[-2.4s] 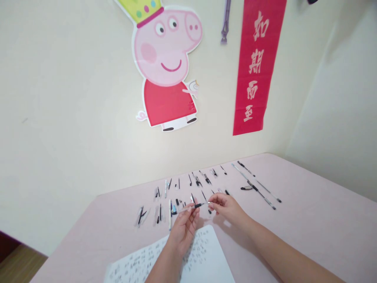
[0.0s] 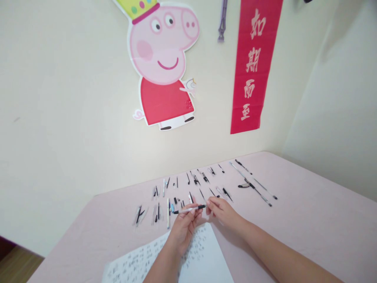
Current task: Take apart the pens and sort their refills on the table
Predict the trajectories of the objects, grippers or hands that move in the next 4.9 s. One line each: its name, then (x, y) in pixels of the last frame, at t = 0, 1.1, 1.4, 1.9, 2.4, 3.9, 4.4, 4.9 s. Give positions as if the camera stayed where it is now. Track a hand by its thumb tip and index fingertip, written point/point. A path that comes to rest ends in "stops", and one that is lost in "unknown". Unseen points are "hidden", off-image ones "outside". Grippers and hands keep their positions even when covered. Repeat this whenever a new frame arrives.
clear pen with black grip: (190, 209) (189, 209) (190, 210) (190, 209) (193, 213) (217, 215) (218, 228) (216, 228)
left hand: (196, 210)/(196, 205) (195, 209)/(195, 205) (196, 210)/(196, 206) (197, 210)/(198, 206) (201, 214)/(200, 210) (198, 222)/(201, 225) (201, 228)/(204, 231) (202, 233)/(204, 232)
right hand: (206, 202)/(208, 212) (205, 205)/(207, 209) (206, 206)/(209, 210) (207, 206)/(207, 209) (205, 212)/(203, 213) (205, 224)/(206, 235) (206, 245)/(204, 244) (208, 245)/(206, 245)

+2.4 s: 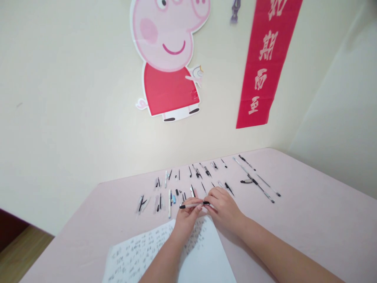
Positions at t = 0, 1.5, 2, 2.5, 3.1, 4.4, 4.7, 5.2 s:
clear pen with black grip: (194, 205) (219, 208) (218, 220) (217, 221) (216, 222) (217, 221) stops
left hand: (202, 206)/(202, 203) (199, 214)/(202, 216) (202, 220)/(205, 223) (202, 224)/(205, 224) (198, 235)/(204, 226) stops
right hand: (206, 204)/(204, 205) (206, 216)/(207, 227) (206, 236)/(204, 235) (208, 235)/(206, 236) (207, 235)/(205, 237) (209, 236)/(206, 238) (209, 233)/(207, 236) (211, 234)/(206, 234)

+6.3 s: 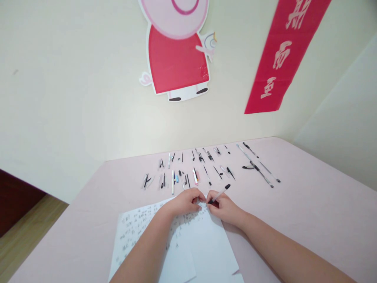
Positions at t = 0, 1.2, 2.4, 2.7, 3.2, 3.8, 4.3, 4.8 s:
clear pen with black grip: (219, 194) (212, 203) (192, 194) (192, 193) (196, 191) (200, 192) stops
pen cap with black clip: (248, 167) (248, 167) (247, 167) (246, 171) (232, 167) (224, 175) (218, 179) (212, 186)
left hand: (199, 209)/(204, 202) (208, 191)/(208, 196) (199, 184)/(196, 186) (199, 185)/(196, 187) (203, 188)/(198, 189) (207, 193)/(202, 193) stops
right hand: (209, 207)/(207, 207) (212, 192)/(205, 184) (253, 172)/(247, 166) (249, 172)/(246, 171) (232, 172)/(229, 167) (222, 175)/(223, 177) (218, 180)/(218, 181) (216, 183)/(213, 183)

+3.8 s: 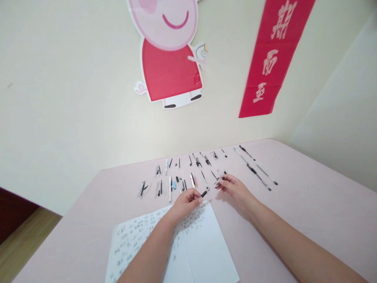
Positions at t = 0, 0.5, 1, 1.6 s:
pen cap with black clip: (220, 181) (214, 185) (209, 193) (208, 195)
right hand: (219, 181)/(220, 183) (214, 186)/(215, 187) (213, 190)/(210, 190) (212, 190)/(213, 197)

